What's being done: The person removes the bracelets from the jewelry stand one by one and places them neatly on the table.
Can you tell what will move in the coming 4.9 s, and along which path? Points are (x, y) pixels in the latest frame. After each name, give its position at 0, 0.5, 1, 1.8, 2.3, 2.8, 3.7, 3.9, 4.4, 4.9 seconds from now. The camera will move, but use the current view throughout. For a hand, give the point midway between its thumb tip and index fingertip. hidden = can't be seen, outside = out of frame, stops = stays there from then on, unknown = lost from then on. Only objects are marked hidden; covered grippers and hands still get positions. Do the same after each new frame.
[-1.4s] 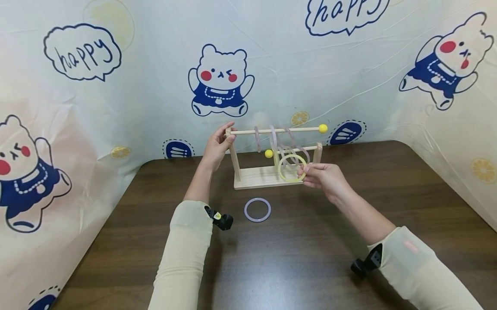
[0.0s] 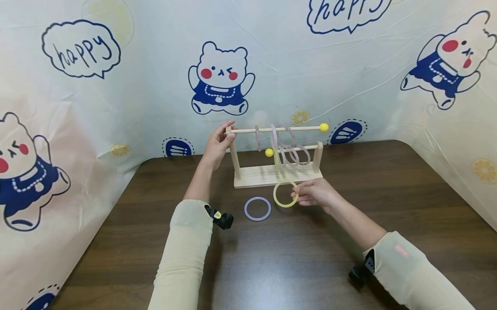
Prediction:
yellow bangle: (286, 194) (288, 197) (288, 203) (286, 205) stops
right hand: (287, 191) (289, 195) (288, 199) (289, 203) (289, 203) (290, 201) (290, 185) (291, 175) (290, 160) (289, 150)

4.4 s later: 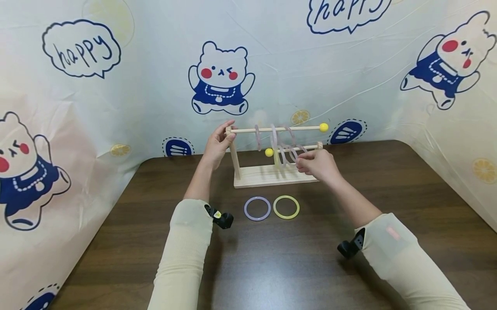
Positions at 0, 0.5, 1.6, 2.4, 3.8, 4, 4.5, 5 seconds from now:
translucent pink bangle: (290, 138) (290, 138) (290, 138) (290, 137) (293, 135) (294, 134) (298, 132) (303, 134)
right hand: (290, 160) (289, 150) (285, 138) (284, 137) (288, 136) (289, 135) (292, 133) (297, 132)

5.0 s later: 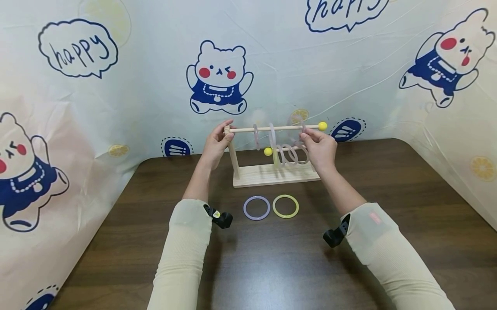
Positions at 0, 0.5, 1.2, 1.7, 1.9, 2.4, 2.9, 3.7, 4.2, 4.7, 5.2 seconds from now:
translucent pink bangle: (301, 133) (306, 133) (311, 133) (316, 132) (317, 131) (320, 132) (322, 131) (331, 130) (341, 129) (344, 129) (333, 135)
right hand: (295, 131) (298, 130) (303, 131) (307, 131) (309, 131) (312, 130) (315, 130) (324, 130) (334, 130) (337, 132) (333, 136)

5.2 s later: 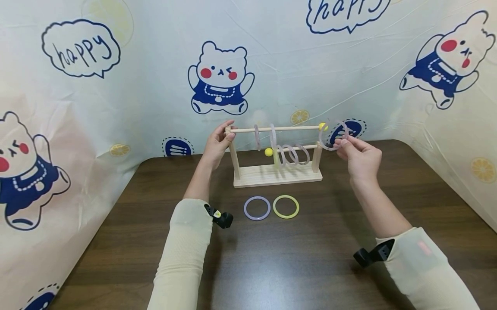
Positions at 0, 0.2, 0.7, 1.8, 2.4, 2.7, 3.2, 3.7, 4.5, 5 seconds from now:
translucent pink bangle: (334, 136) (332, 138) (326, 146) (316, 170) (314, 182) (314, 186) (313, 193) (314, 197) (315, 199) (316, 201)
right hand: (334, 137) (333, 140) (329, 147) (320, 170) (317, 180) (317, 183) (317, 189) (315, 192) (319, 196) (320, 198)

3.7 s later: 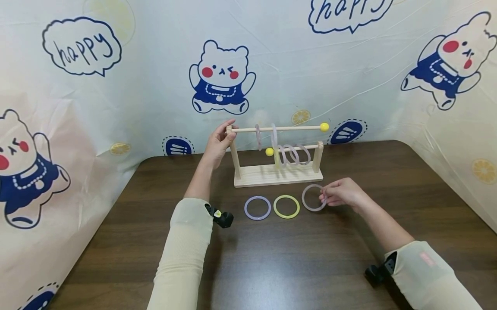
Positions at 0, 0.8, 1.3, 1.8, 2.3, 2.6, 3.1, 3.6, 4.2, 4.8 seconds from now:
right hand: (316, 193) (320, 196) (321, 199) (321, 199) (319, 196) (318, 195) (313, 190) (307, 181) (301, 173) (289, 163)

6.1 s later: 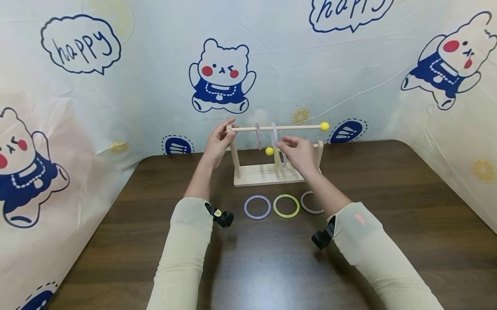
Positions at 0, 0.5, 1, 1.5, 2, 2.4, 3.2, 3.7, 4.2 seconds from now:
pale lavender bangle: (275, 136) (275, 136) (275, 136) (276, 136) (278, 135) (280, 135) (284, 133) (287, 132) (292, 130)
right hand: (272, 140) (267, 136) (266, 136) (267, 136) (269, 135) (272, 134) (275, 133) (278, 132) (284, 131)

